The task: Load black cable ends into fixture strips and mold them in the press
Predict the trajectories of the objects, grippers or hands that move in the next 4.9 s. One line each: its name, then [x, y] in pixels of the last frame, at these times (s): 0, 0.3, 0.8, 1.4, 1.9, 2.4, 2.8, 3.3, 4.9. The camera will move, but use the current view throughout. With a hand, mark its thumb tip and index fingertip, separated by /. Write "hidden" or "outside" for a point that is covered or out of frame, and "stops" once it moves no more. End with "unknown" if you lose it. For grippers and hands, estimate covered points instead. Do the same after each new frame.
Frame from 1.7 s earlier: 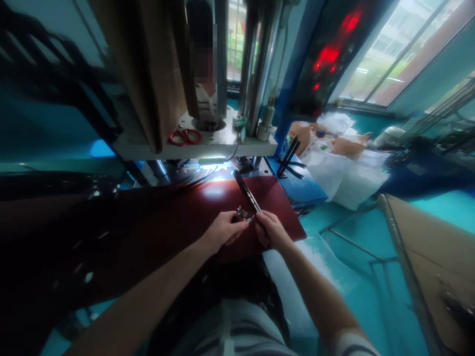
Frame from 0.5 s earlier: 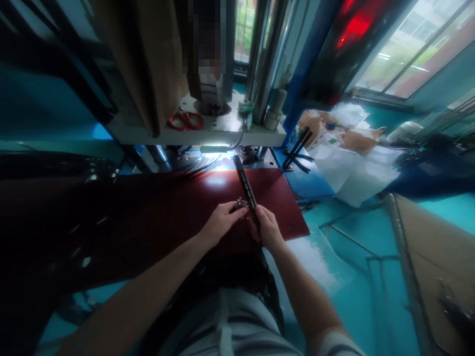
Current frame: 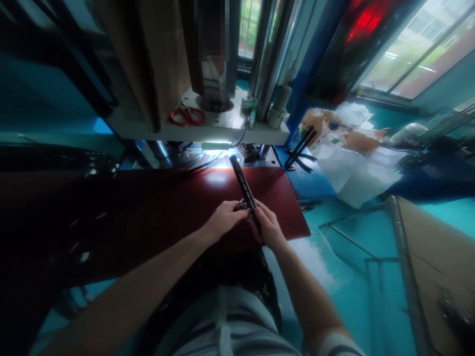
black fixture strip: [245, 190] [242, 192] [243, 191] [235, 194] [241, 192] [236, 195] [240, 194] [236, 197] [232, 196]
bundle of black cables: [238, 210] [236, 210] [219, 212] [228, 212] [217, 217] [223, 217] [217, 219] [219, 214] [212, 214]
left hand: [250, 211]/[245, 218] [247, 207]/[241, 215] [233, 197]/[226, 204] [242, 213]/[238, 213] [230, 198]/[231, 206] [238, 203]/[234, 209] [229, 199]/[231, 206] [234, 197]/[229, 205] [223, 191]/[218, 198]
right hand: [255, 207]/[246, 199] [250, 208]/[244, 198] [253, 208]/[245, 200] [247, 211]/[240, 203] [250, 208]/[245, 201] [246, 211]/[240, 203] [249, 209]/[243, 202] [247, 212]/[241, 204] [244, 214]/[237, 206]

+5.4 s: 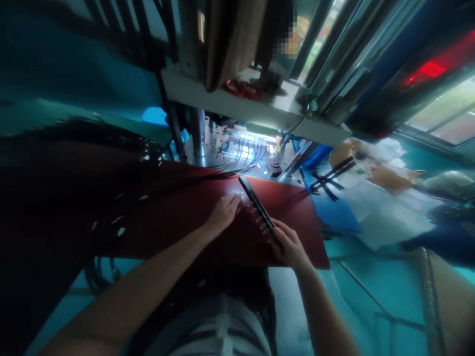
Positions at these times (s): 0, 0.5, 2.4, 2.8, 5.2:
bundle of black cables: [237, 227] [238, 228] hidden hidden [225, 254]
bundle of black cables: [217, 175] [217, 175] [230, 170] [237, 178] outside
left hand: [241, 196]/[239, 207] [245, 199]/[243, 213] [226, 173]/[231, 165] [242, 189]/[246, 180] unknown

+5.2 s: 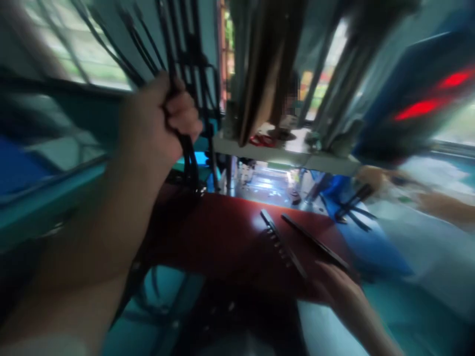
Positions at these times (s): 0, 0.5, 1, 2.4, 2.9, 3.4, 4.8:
bundle of black cables: [249, 282] [249, 282] [249, 282] [264, 212] [266, 212] [265, 219] [265, 218]

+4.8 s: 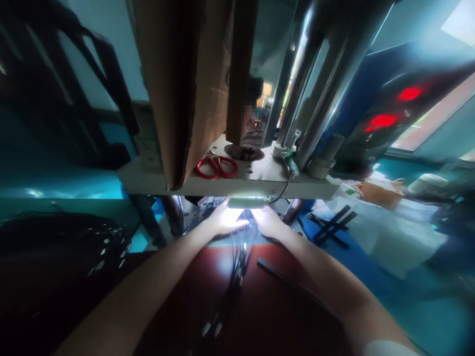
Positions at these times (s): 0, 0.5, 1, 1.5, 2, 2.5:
left hand: [249, 222]/[251, 205] [252, 217]/[251, 204] [230, 218]/[231, 204] [236, 217]/[235, 201] [228, 201]/[228, 195] [211, 205]/[215, 197]

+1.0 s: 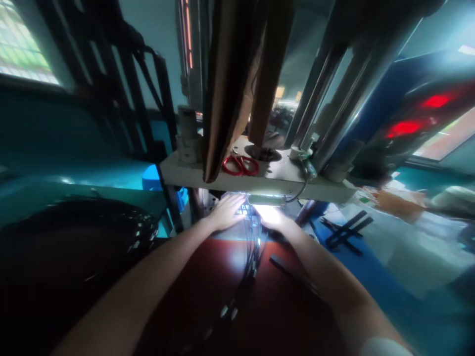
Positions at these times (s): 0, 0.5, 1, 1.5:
left hand: [244, 215]/[245, 202] [250, 214]/[249, 200] [243, 198]/[242, 193] [226, 202]/[230, 194]

